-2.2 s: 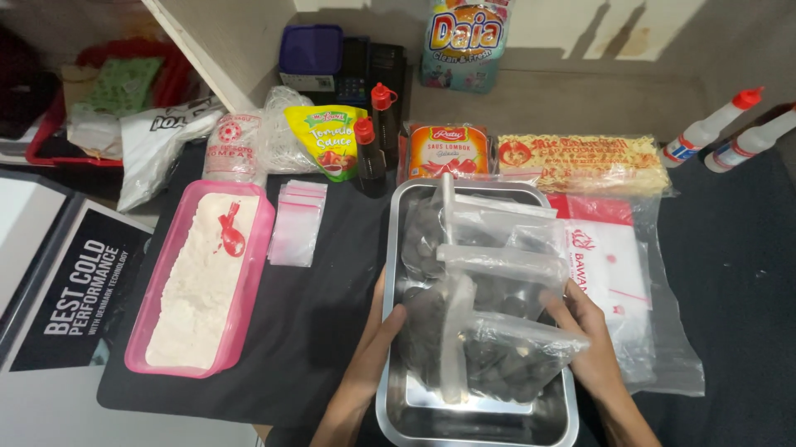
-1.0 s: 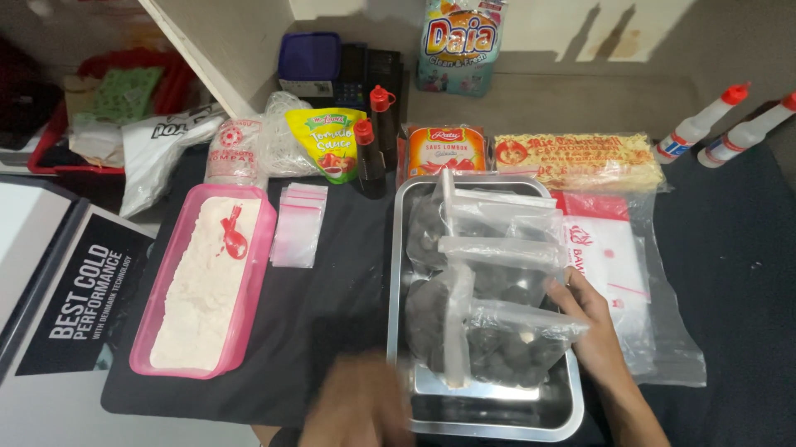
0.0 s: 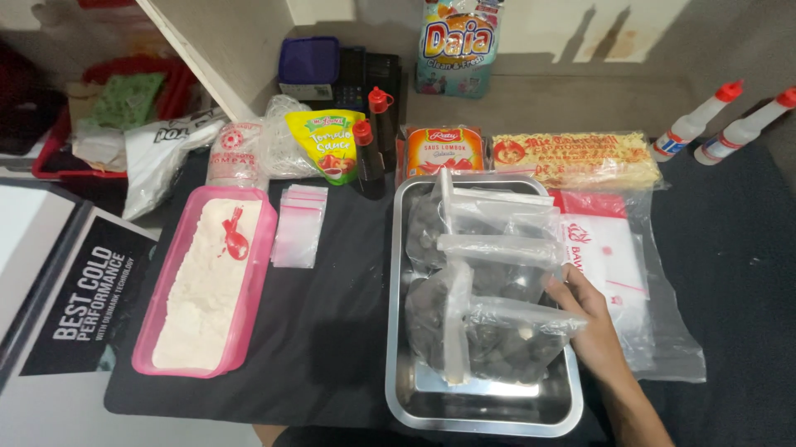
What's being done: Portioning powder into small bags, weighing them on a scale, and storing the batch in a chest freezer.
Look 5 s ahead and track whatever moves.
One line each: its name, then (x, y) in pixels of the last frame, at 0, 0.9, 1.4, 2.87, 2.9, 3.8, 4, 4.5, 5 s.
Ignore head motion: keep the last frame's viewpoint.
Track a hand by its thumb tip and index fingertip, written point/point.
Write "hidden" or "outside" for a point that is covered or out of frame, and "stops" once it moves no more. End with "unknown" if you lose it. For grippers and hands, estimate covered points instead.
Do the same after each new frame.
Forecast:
left hand: outside/(409, 435) (397, 313)/(401, 278) (402, 315)/(402, 275) (403, 314)/(403, 279) (403, 314)/(404, 279) (403, 313)/(403, 276) stops
right hand: (549, 279)/(552, 298) (552, 282)/(537, 283) (551, 282)/(539, 286) (544, 293)/(532, 276) (544, 293)/(532, 275) (543, 292)/(532, 275) (544, 292)/(531, 278) (544, 293)/(531, 273) (545, 291)/(530, 272)

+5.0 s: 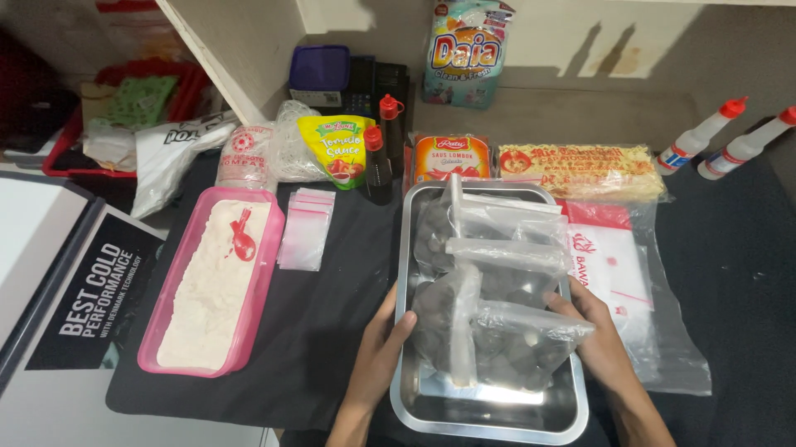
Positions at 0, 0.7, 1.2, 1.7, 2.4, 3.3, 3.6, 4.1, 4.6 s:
steel tray with clear bags of dark food: (486, 310) (487, 312) (489, 312) (488, 311) (485, 317) (370, 353) (347, 354) (342, 349) (341, 337)
left hand: (413, 311)/(412, 273) (412, 313)/(416, 272) (413, 312)/(413, 272) (412, 312)/(412, 271) (409, 323)/(408, 278) (284, 399)/(276, 356) (259, 373)/(264, 337) (234, 367)/(270, 340) (244, 385)/(260, 355)
right hand: (548, 294)/(533, 276) (548, 296)/(533, 280) (547, 290)/(538, 298) (545, 289)/(536, 295) (551, 297)/(535, 294) (425, 309)/(417, 310) (407, 326)/(403, 320) (409, 332)/(416, 339) (399, 331)/(417, 334)

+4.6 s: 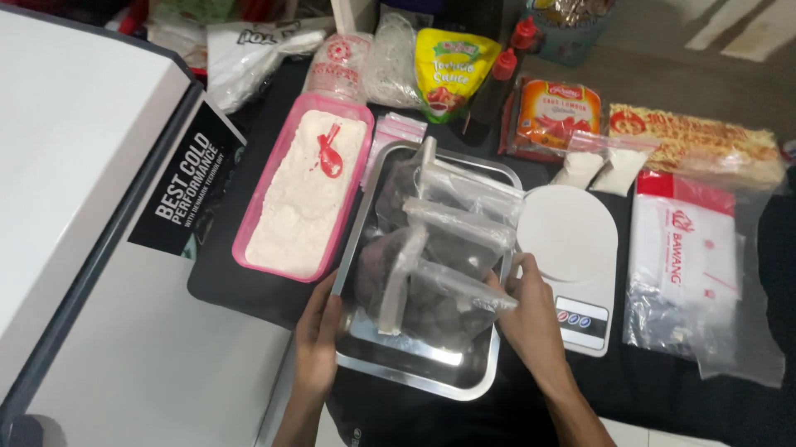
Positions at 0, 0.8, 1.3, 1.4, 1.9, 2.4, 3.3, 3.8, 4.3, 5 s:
steel tray with clear bags of dark food: (429, 268) (426, 263) (434, 265) (424, 260) (431, 261) (436, 267) (431, 260) (434, 270) (415, 250) outside
left hand: (334, 296)/(344, 272) (332, 292)/(338, 269) (332, 294)/(339, 271) (328, 288)/(343, 265) (321, 290)/(339, 267) (337, 286)/(347, 264) (361, 357)/(346, 355) (410, 372)/(386, 372) unknown
right hand: (486, 273)/(503, 279) (488, 277)/(513, 236) (527, 256)/(532, 234) (520, 233)/(522, 223) (422, 254)/(426, 256) (529, 247)/(537, 268) (459, 165)/(455, 156) (462, 162)/(458, 150) (472, 104)/(475, 91) outside

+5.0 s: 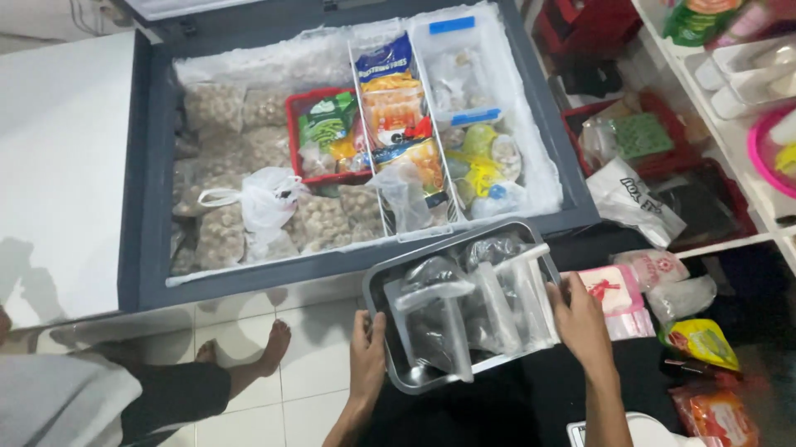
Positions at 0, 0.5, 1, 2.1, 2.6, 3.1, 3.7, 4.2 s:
steel tray with clear bags of dark food: (466, 304) (419, 259) (378, 220) (288, 160) (322, 133) (328, 133) (335, 138) (325, 125)
left hand: (380, 316)/(381, 328) (338, 278)/(338, 276) (299, 237)/(299, 236) (232, 179)/(227, 178) (319, 182)/(317, 190) (333, 176)/(335, 181) stops
right hand: (551, 288)/(560, 296) (495, 249)/(504, 252) (447, 213)/(459, 214) (339, 143)/(346, 140) (327, 85)/(326, 84) (324, 91)/(321, 88) (340, 99)/(335, 94) (321, 84)/(316, 77)

